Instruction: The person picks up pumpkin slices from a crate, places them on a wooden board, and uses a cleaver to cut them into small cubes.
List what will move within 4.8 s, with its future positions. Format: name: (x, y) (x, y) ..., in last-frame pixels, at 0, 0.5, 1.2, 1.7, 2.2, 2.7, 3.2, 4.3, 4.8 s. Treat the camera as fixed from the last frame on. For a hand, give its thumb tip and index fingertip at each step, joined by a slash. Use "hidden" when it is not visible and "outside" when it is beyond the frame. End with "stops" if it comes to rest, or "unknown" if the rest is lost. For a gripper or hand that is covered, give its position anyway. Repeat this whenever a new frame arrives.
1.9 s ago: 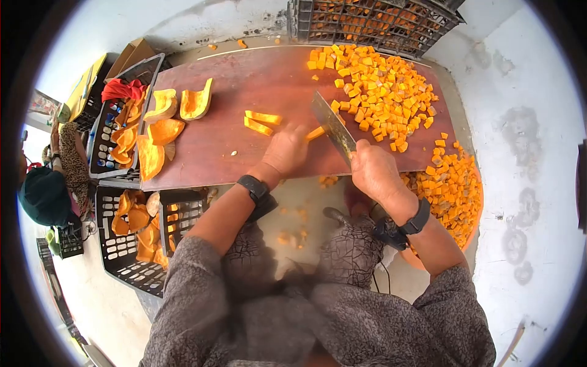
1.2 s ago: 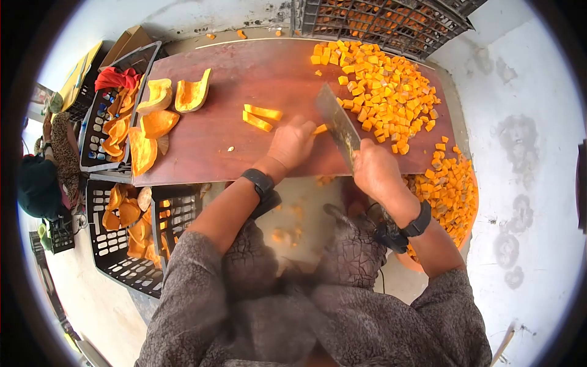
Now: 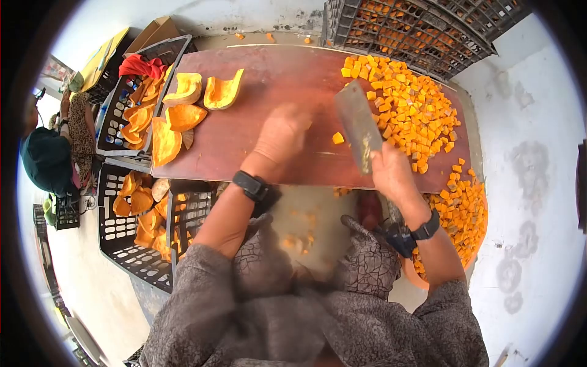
steel cleaver: (358, 124) (370, 128) (349, 114) (347, 118) (350, 127) (364, 104) (367, 118) (349, 135) (349, 133)
pumpkin strip: (311, 121) (328, 123) (340, 136) (341, 137) (339, 138) hidden hidden hidden hidden
pumpkin strip: hidden hidden hidden hidden hidden (331, 132) (326, 143) (335, 142) (335, 144)
left hand: (303, 129)/(314, 118) (312, 124)/(319, 115) (327, 144)/(331, 140) (329, 144)/(340, 136) (333, 140)/(335, 136) (324, 137)/(326, 124) (315, 148)/(320, 134) (326, 146)/(328, 140) (328, 145)/(329, 140)
right hand: (374, 153)/(379, 156) (381, 158)/(388, 159) (363, 148)/(367, 146) (359, 153)/(364, 152) (362, 158)/(366, 155) (372, 136)/(375, 135) (377, 145)/(382, 145) (367, 167)/(373, 164) (367, 163)/(373, 164)

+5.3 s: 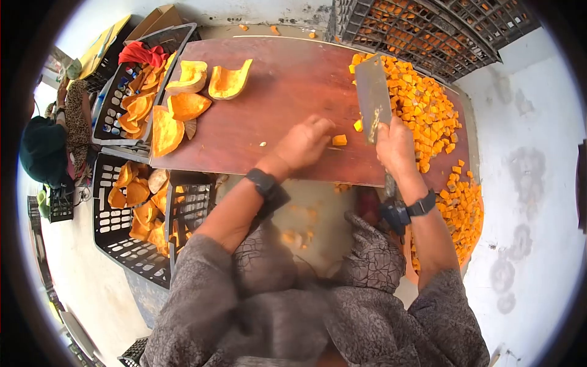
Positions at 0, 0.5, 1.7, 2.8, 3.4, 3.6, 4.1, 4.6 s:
steel cleaver: (372, 95) (362, 124) (374, 124) (376, 125) (377, 125) (368, 116) (307, 118) (305, 124)
broad tapered pumpkin slice: (166, 132) (165, 125) (208, 130) (278, 132) (279, 134) (280, 135) (283, 138) (285, 137)
left hand: (328, 138)/(331, 130) (172, 132)/(159, 121) (194, 139)/(198, 134) (253, 117)/(249, 102) (257, 143)/(259, 125) (260, 143)/(259, 125) (275, 153)/(266, 127) (274, 145)/(268, 122)
right hand: (379, 125)/(383, 126) (377, 149)/(380, 149) (388, 152)/(393, 155) (383, 152)/(386, 149) (386, 152)/(388, 148) (380, 147)/(382, 143) (329, 149)/(338, 152) (326, 151)/(336, 153)

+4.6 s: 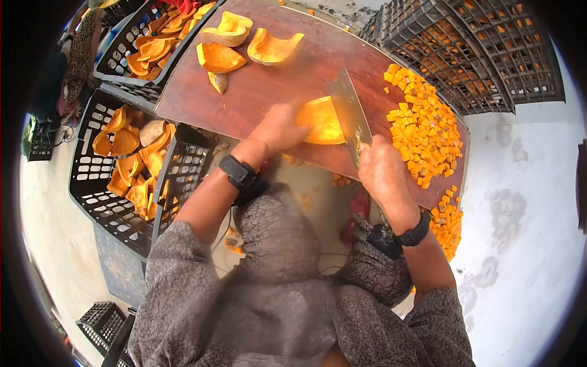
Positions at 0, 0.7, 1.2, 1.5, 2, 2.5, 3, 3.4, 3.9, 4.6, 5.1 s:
steel cleaver: (350, 115) (345, 107) (344, 108) (346, 113) (344, 109) (343, 110) (336, 102) (339, 105) (342, 111) (342, 103) (340, 100)
left hand: (308, 125)/(306, 100) (303, 115)/(303, 105) (299, 146)/(305, 125) (301, 144)/(303, 127) (302, 141)/(306, 130) (302, 140)/(305, 130) (301, 143)/(308, 132) (301, 144)/(309, 133) (302, 139)/(303, 132) (305, 140)/(302, 137) (307, 139)/(305, 135)
right hand: (364, 146)/(370, 151) (351, 143)/(357, 143) (356, 142)/(362, 141) (360, 143)/(364, 142) (359, 144)/(366, 112) (361, 143)/(365, 138) (353, 133)/(356, 132) (356, 134)/(357, 132) (353, 143)/(357, 141) (348, 138)/(353, 136) (345, 135)/(351, 134)

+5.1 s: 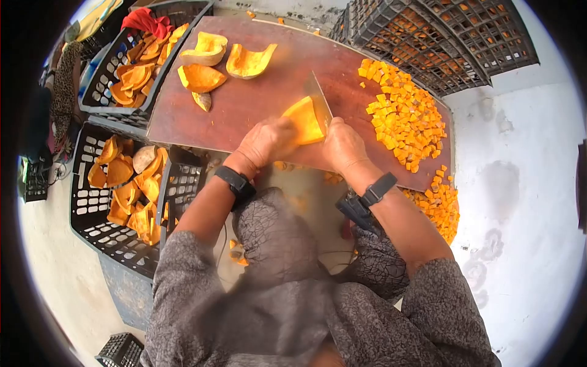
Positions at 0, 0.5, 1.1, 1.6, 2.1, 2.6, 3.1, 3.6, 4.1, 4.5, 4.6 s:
right hand: (329, 133)/(334, 131) (327, 139)/(331, 135) (346, 121)/(351, 124) (343, 128)/(348, 132) (332, 123)/(337, 128) (326, 125)/(329, 123) (325, 138)/(329, 134) (324, 131)/(329, 127) (325, 127)/(327, 124) (323, 130)/(326, 127) (325, 122)/(328, 121)

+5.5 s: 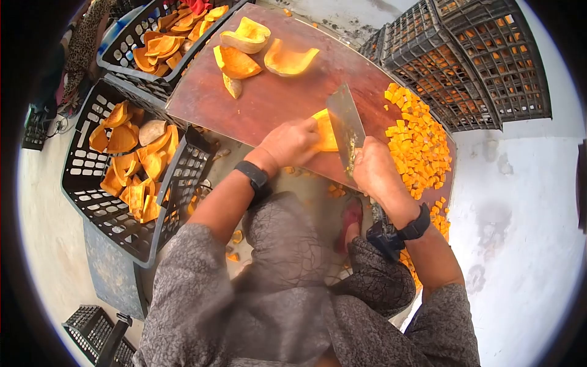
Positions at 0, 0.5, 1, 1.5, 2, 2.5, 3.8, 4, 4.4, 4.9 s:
steel cleaver: (346, 125) (338, 116) (339, 113) (338, 111) (339, 107) (341, 111) (338, 113) (338, 113) (338, 115) (328, 104)
broad tapered pumpkin slice: (324, 131) (323, 130) (324, 129) (324, 128) (322, 128) (323, 126) (321, 118) stops
left hand: (311, 149)/(316, 142) (316, 145)/(312, 142) (313, 145)/(315, 139) (312, 146)/(315, 141) (316, 145)/(313, 143) (316, 144)/(314, 142) (314, 136)/(317, 130) (314, 135)/(315, 129) unknown
right hand: (358, 152)/(361, 152) (347, 148)/(351, 147) (345, 151)/(347, 146) (342, 151)/(346, 147) (341, 139)/(344, 136) (347, 143)/(352, 141) (352, 146)/(357, 146) (352, 146)/(358, 146) (354, 146)/(361, 145) (347, 134)/(350, 132)

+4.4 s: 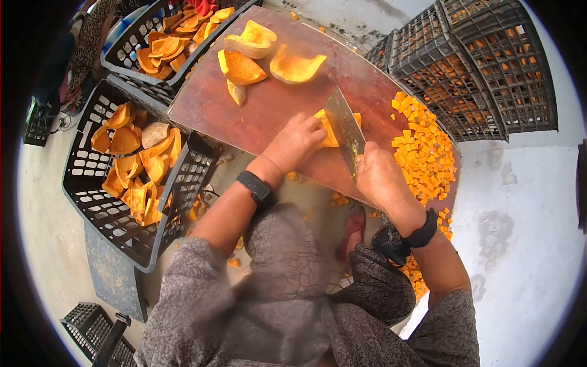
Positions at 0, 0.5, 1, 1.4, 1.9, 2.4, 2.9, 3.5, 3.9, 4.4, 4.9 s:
steel cleaver: (345, 127) (335, 114) (337, 112) (339, 109) (337, 98) (345, 102) (345, 122) (339, 126) (328, 110) (327, 112) (332, 101)
broad tapered pumpkin slice: (326, 129) (325, 129) (325, 131) (326, 131) (325, 129) (326, 131) (326, 131) (324, 137) (324, 139) stops
right hand: (360, 159)/(367, 158) (353, 145)/(356, 144) (348, 144)/(351, 142) (344, 147)/(349, 144) (337, 137)/(341, 135) (345, 143)/(347, 140) (354, 155)/(361, 156) (350, 157)/(358, 158) (339, 146)/(341, 143) (335, 157)/(338, 150) (334, 130)/(342, 131)

